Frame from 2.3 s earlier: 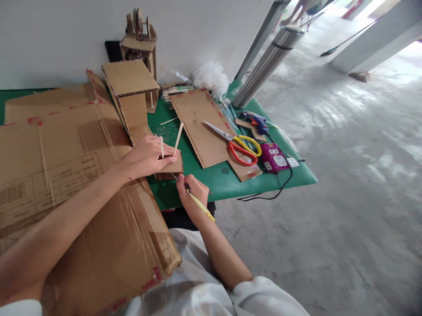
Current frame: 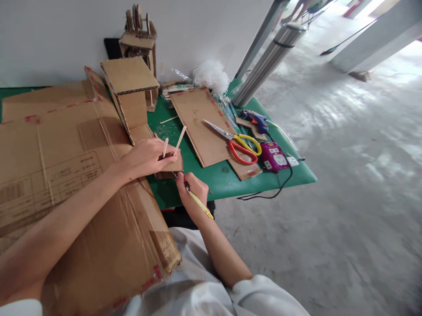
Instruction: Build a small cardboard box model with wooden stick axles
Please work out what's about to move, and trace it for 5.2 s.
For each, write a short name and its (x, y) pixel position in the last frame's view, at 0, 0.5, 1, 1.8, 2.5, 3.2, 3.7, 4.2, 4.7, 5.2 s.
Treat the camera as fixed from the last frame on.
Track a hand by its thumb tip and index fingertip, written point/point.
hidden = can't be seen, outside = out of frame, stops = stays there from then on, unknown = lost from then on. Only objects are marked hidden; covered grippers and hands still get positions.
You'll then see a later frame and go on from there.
thin yellow pen-like tool: (194, 197) (196, 197) (196, 197) (196, 197) (195, 197) (195, 197) (216, 204) (219, 161) (193, 162) (193, 164)
right hand: (179, 175)/(186, 190) (180, 175)/(185, 190) (182, 174)/(184, 189) (180, 175)/(183, 189) (179, 175)/(183, 188) (179, 175)/(183, 188) (204, 180)/(194, 186) (210, 151)/(207, 146) (199, 155)/(185, 147) (176, 119)/(163, 127)

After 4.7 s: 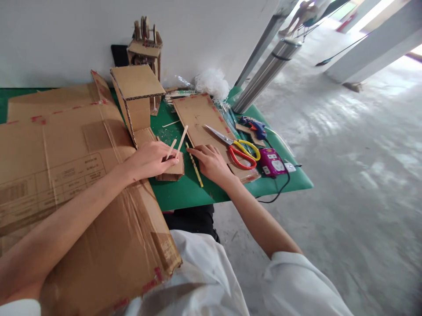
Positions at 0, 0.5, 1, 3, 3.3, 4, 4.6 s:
wooden stick axle: (171, 149) (169, 150) (177, 150) (168, 150) (170, 147) (174, 139) (179, 130)
wooden stick axle: (182, 141) (180, 140) hidden hidden hidden (177, 154) (181, 148)
left hand: (179, 159)/(180, 161) (177, 159)/(177, 160) (176, 160)/(173, 164) (165, 184)/(170, 147) (163, 184)/(166, 140) (163, 179)/(167, 146) (165, 179)/(169, 151)
right hand: (201, 159)/(187, 150) (184, 125)/(170, 131) (194, 112)/(184, 140) (173, 113)/(165, 141) unknown

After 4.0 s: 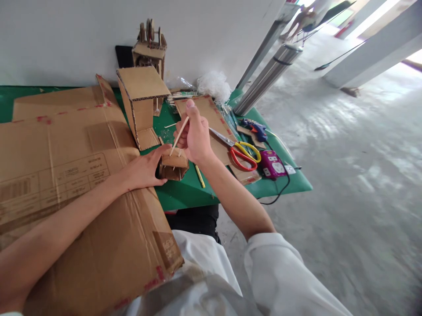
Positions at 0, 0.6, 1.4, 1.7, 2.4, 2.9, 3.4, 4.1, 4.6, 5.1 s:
small open cardboard box: (174, 164) (178, 162) (177, 164) (177, 164) (179, 163) (173, 161) (174, 159) (171, 163) (171, 163) (184, 162)
wooden stick axle: (178, 139) (183, 130) (182, 130) (182, 130) (179, 131) (171, 155) (182, 148) (186, 155) (190, 157) (204, 161)
wooden stick axle: (180, 154) (183, 148) (183, 150) (183, 150) (187, 136) (180, 158) (185, 157) (192, 159) (193, 161) (202, 166)
left hand: (165, 179)/(169, 146) (167, 179)/(172, 150) (166, 178)/(170, 151) (166, 178)/(170, 151) (168, 179)/(172, 146) (164, 165)/(170, 139) (164, 160)/(175, 140) (160, 163)/(168, 160) (155, 160)/(162, 155) (171, 167)/(180, 167)
right hand: (193, 94)/(184, 126) (195, 85)/(195, 118) (195, 87)/(193, 123) (194, 90)/(190, 123) (195, 94)/(186, 119) (190, 146)/(187, 142) (184, 167)/(182, 163) (177, 163)/(175, 161) (175, 159)/(171, 156) (186, 169)/(183, 171)

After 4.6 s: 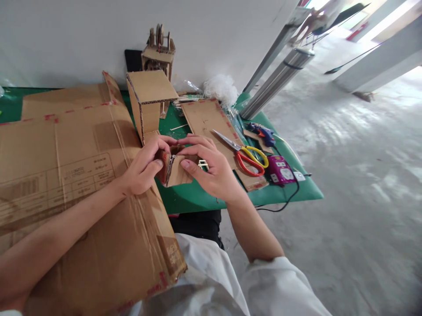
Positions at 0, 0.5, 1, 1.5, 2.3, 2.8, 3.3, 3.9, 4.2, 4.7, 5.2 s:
small open cardboard box: (178, 166) (192, 166) (194, 168) stops
wooden stick axle: (198, 161) (212, 165) (212, 168) (210, 171) stops
wooden stick axle: (201, 165) (209, 170) (216, 175) (216, 178) (213, 180) (213, 179) (213, 179) (213, 179) (213, 178) (209, 179) (209, 178)
left hand: (162, 162)/(169, 158) (178, 170)/(187, 170) (182, 170)/(186, 173) (181, 176)/(182, 175) (181, 178)/(180, 178) (180, 179)/(179, 179) (180, 179)/(178, 179) (181, 179)/(180, 178) (180, 179)/(179, 180) (175, 181)/(175, 181) (173, 183)/(173, 184)
right hand: (182, 162)/(178, 159) (193, 173)/(190, 174) (194, 175)/(191, 176) (192, 177)/(187, 178) (191, 180)/(187, 181) stops

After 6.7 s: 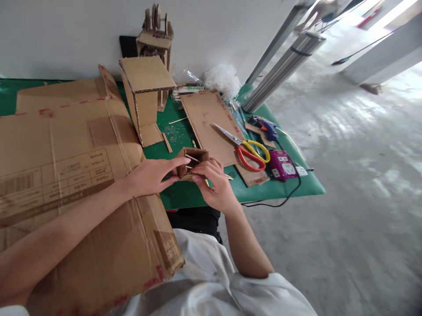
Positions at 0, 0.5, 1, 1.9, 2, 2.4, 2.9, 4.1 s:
small open cardboard box: (193, 164) (191, 168) (189, 168) (189, 164) (190, 164) (191, 160) (188, 165) (199, 158)
wooden stick axle: (208, 166) (208, 166) (207, 165) (200, 163) (200, 162) (200, 158) (203, 166) (208, 155)
wooden stick axle: (208, 174) (205, 172) (209, 171) (196, 168) (196, 168) (198, 166) (200, 174) (205, 164)
left hand: (176, 178)/(186, 165) (176, 179)/(184, 169) (176, 178)/(183, 168) (181, 178)/(183, 173) (180, 177)/(181, 173) (181, 175)/(180, 172) (177, 178)/(175, 180) (173, 164)/(174, 166)
right hand: (195, 177)/(190, 177) (197, 178)/(192, 177) (195, 177)/(191, 176) (196, 173)/(192, 172) (196, 172)/(192, 171) (195, 172)/(192, 172) (192, 176)/(189, 176) (204, 170)/(200, 169)

